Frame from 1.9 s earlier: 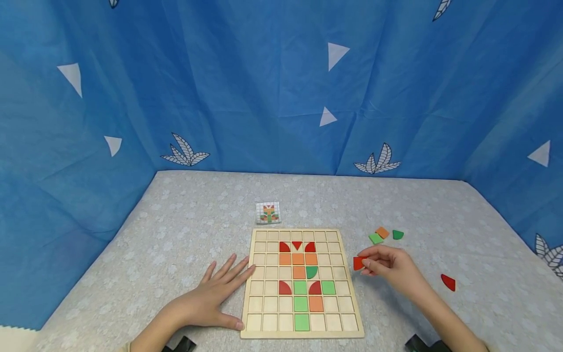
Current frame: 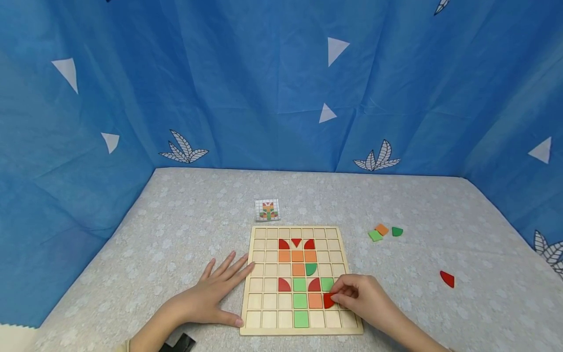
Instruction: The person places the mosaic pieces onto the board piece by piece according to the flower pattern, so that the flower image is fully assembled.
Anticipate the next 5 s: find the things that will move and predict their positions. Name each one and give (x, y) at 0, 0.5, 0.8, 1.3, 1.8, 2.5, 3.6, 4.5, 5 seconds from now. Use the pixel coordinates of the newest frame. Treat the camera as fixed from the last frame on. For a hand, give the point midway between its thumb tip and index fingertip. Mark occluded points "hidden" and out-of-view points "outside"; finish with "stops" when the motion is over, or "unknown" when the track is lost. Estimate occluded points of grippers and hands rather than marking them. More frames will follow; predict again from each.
red quarter-circle tile: (448, 279) (448, 279) (448, 279) (448, 279) (448, 279) (446, 277) (423, 266) (364, 262) (343, 267)
right hand: (331, 303) (330, 300) (334, 296) (402, 259) (448, 268) (445, 281) (425, 264) (364, 259) (342, 264)

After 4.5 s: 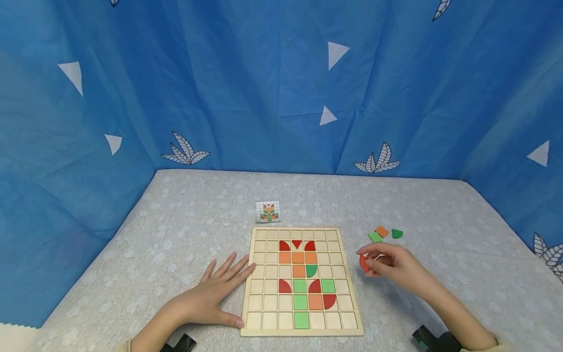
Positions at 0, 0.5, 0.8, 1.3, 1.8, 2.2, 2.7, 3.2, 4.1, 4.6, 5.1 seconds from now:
red quarter-circle tile: (364, 263) (343, 268) (322, 274) (298, 284) (292, 283) (283, 288) (273, 296) (270, 299) stops
right hand: (364, 260) (342, 265) (320, 271) (296, 282) (288, 281) (279, 287) (268, 295) (267, 299) (268, 301) (263, 307) (266, 298)

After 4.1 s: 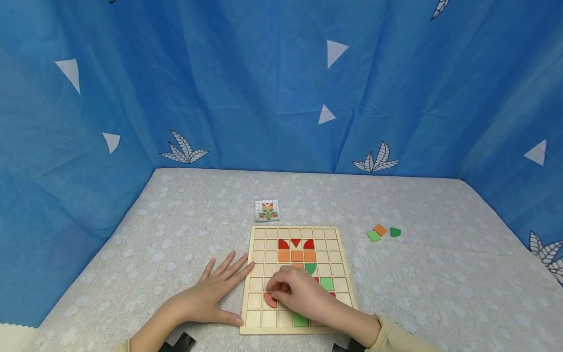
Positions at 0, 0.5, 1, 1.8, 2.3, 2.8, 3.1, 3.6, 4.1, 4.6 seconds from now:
right hand: (267, 299) (262, 305) (265, 297) (308, 267) (378, 230) (402, 225) (399, 232) (397, 234) stops

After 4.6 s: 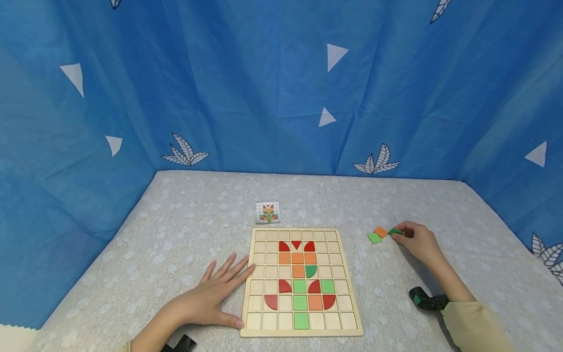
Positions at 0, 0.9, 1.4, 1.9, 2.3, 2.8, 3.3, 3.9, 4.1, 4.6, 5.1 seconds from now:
dark green quarter-circle tile: (394, 232) (377, 227) (344, 235) (311, 258) (298, 267) (288, 266) (288, 269) stops
right hand: (396, 237) (384, 229) (347, 235) (313, 259) (297, 263) (283, 263) (282, 266) (284, 269) (285, 272) (286, 280) (286, 280)

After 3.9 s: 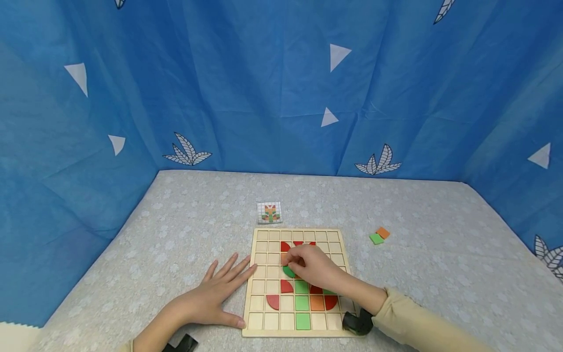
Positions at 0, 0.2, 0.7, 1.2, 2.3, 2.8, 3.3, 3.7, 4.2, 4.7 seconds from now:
right hand: (285, 270) (287, 273) (287, 280) (287, 280) (290, 278) (288, 276) (284, 276) (283, 272) (299, 252) (342, 229)

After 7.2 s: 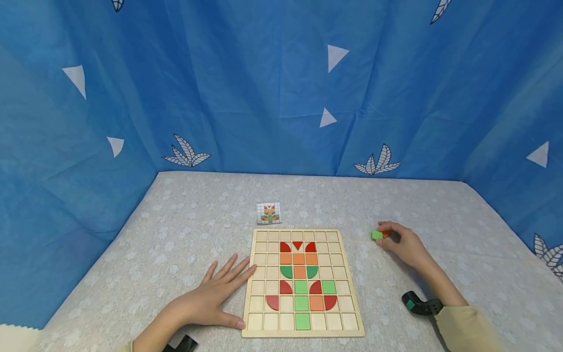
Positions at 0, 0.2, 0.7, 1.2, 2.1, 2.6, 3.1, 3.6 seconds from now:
light green square tile: (376, 235) (377, 232) (374, 220) (348, 219) (287, 260) (278, 270) (271, 282) (272, 286)
right hand: (380, 237) (380, 233) (375, 221) (348, 221) (283, 265) (274, 276) (268, 286) (268, 289)

